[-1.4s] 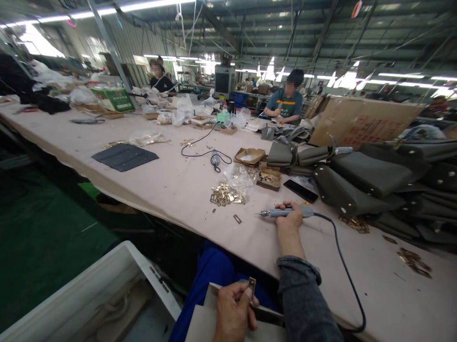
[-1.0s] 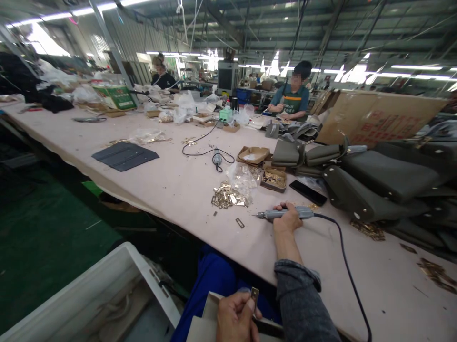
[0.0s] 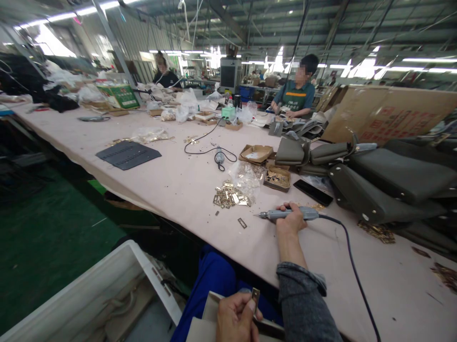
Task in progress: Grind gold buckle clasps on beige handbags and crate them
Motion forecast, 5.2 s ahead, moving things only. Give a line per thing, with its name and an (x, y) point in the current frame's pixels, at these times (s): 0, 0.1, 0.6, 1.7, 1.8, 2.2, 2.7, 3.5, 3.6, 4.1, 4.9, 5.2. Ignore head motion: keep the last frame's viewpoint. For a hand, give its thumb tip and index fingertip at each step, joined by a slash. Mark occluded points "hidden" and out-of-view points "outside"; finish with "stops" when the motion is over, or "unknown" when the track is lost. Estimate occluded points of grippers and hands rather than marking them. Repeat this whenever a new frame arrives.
grey corded electric rotary tool: (289, 215) (289, 215) (291, 216) (326, 332) (323, 333) (307, 333) (292, 312) (328, 291) (321, 255) (292, 216) stops
beige handbag: (225, 328) (225, 328) (227, 331) outside outside outside outside outside outside (227, 339) (227, 330) (227, 331)
gold buckle clasp: (255, 297) (255, 297) (256, 296) (258, 310) (257, 308) (256, 309) (254, 313) (257, 313) (257, 312) (255, 302) (255, 299) (255, 297)
left hand: (256, 297)/(260, 315) (257, 297)/(260, 315) (258, 295)/(260, 313) (260, 312)/(265, 328) (260, 312)/(265, 327) (259, 313)/(265, 333) (257, 319)/(263, 336) (260, 315)/(263, 337) (260, 314)/(263, 335) (257, 303)/(260, 320) stops
right hand: (290, 202)/(294, 209) (290, 201)/(294, 208) (293, 203)/(298, 208) (307, 297)/(313, 302) (303, 296)/(308, 302) (277, 302)/(287, 301) (263, 291)/(269, 290) (303, 273)/(307, 268) (309, 237)/(316, 235) (290, 204)/(297, 210) stops

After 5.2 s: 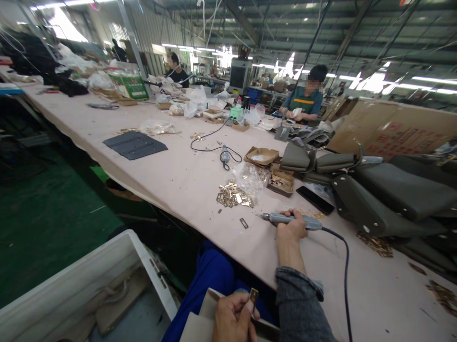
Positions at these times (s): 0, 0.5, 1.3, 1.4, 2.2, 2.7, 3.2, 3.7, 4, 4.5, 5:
grey corded electric rotary tool: (292, 220) (292, 221) (334, 331) outside outside outside (323, 341) (319, 335) stops
beige handbag: (225, 326) (225, 327) outside outside outside outside outside outside outside stops
gold buckle clasp: (253, 296) (253, 296) (255, 301) (255, 303) (254, 304) stops
left hand: (254, 299)/(257, 316) (254, 299)/(256, 315) (257, 308)/(261, 308) (258, 309)/(262, 308) (256, 314)/(263, 314) (262, 314)/(264, 311) (262, 315)/(264, 317) (262, 317)/(265, 316) (263, 317)/(264, 312) (264, 318)/(264, 311) (263, 322)/(265, 317)
right hand: (292, 210)/(297, 216) (292, 210)/(297, 216) (322, 301)/(332, 305) (317, 313)/(325, 318) (296, 316)/(299, 325) (307, 315)/(313, 324) (317, 314)/(324, 318) (317, 310)/(324, 316) (316, 308)/(321, 314) (316, 308)/(321, 313) (317, 309)/(324, 316)

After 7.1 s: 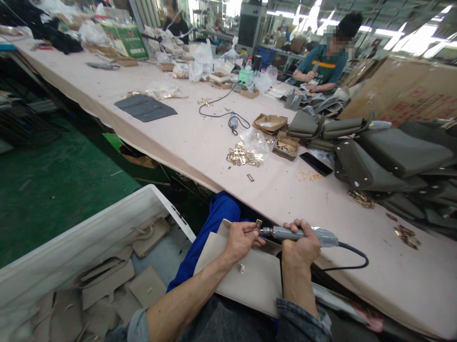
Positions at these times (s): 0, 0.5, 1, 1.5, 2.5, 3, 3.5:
grey corded electric rotary tool: (300, 236) (304, 236) (307, 237) (305, 237) (296, 239) (290, 240) (309, 239)

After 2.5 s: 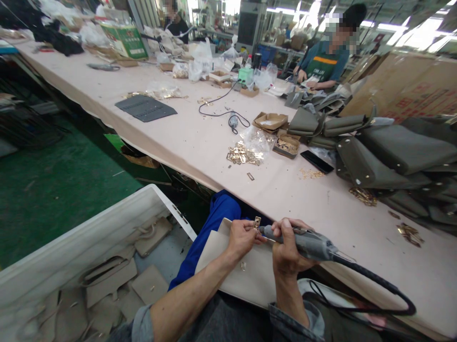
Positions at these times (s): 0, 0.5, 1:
grey corded electric rotary tool: (296, 237) (290, 237) (308, 237)
gold buckle clasp: (257, 223) (256, 224) (261, 231)

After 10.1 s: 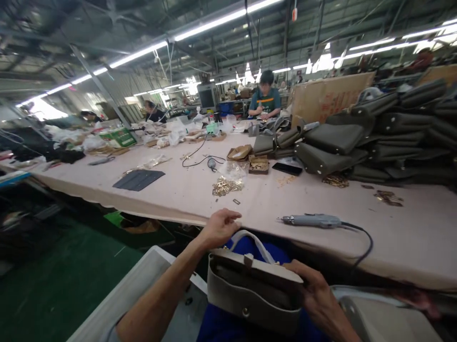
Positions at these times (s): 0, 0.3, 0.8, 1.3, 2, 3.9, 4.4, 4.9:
beige handbag: (253, 288) (258, 272) (255, 264) (253, 263) (254, 264) hidden hidden hidden
gold buckle clasp: hidden hidden hidden hidden hidden (382, 193) (379, 195) (348, 194)
left hand: (243, 225)/(244, 220) (246, 215)/(249, 226) (256, 222)/(253, 220) (256, 223)/(253, 223) (203, 199)/(197, 192) unknown
right hand: (286, 275)/(279, 273) (285, 258)/(288, 270) (277, 254)/(278, 263) (276, 253)/(283, 261) (281, 256)/(286, 262) (394, 200)/(390, 196) (377, 194)/(383, 198) (345, 199)/(345, 194)

